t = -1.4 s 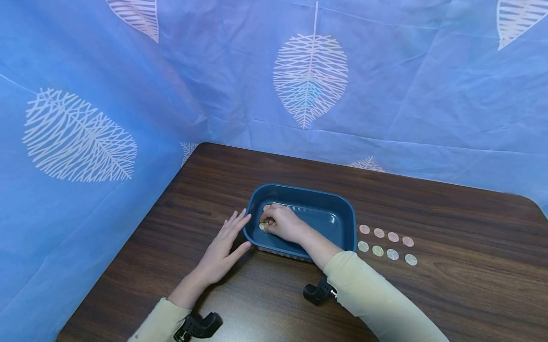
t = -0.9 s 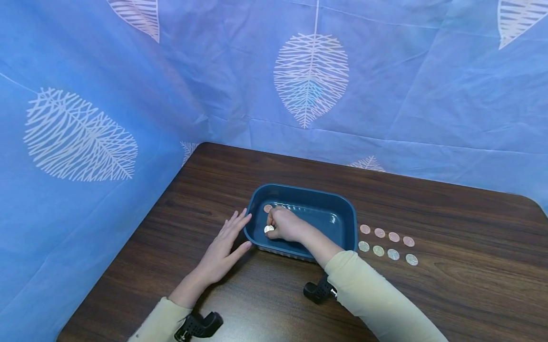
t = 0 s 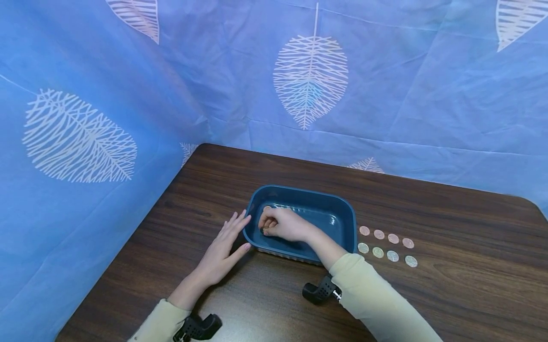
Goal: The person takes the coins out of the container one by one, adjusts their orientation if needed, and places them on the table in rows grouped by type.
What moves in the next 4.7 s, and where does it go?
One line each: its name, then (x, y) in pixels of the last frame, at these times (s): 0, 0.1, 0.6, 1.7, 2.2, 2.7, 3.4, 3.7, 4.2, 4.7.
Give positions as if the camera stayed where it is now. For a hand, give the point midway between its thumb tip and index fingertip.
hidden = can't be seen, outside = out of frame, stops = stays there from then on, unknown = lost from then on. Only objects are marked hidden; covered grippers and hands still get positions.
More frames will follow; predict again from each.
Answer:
gold coin: (265, 229) (264, 228) (299, 220) (388, 238) (424, 254) (434, 266) stops
right hand: (268, 230) (269, 228) (304, 218) (393, 233) (430, 249) (439, 260) (430, 260) (430, 261) (429, 259) (395, 233)

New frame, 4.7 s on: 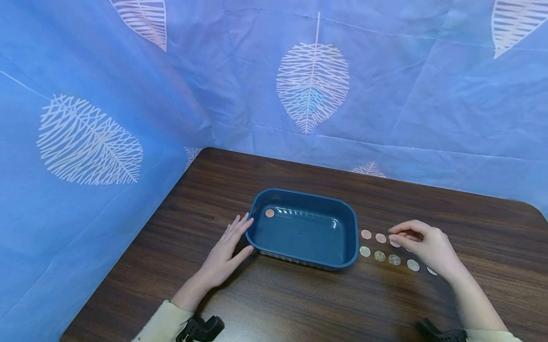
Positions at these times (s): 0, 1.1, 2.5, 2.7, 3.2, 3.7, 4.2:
copper coin: (269, 213) (269, 213) (270, 213) (270, 213) (269, 220) (270, 222) (271, 226)
right hand: (397, 235) (289, 208) (275, 217) (274, 218) (274, 223) (274, 222) (277, 227)

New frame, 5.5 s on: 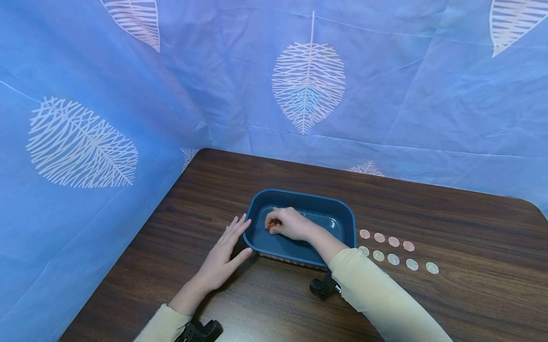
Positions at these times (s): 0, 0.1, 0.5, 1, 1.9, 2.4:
copper coin: (271, 226) (271, 227) (284, 224) (315, 227) (413, 233) (432, 249)
right hand: (274, 231) (273, 231) (285, 225) (319, 226) (416, 229) (435, 244)

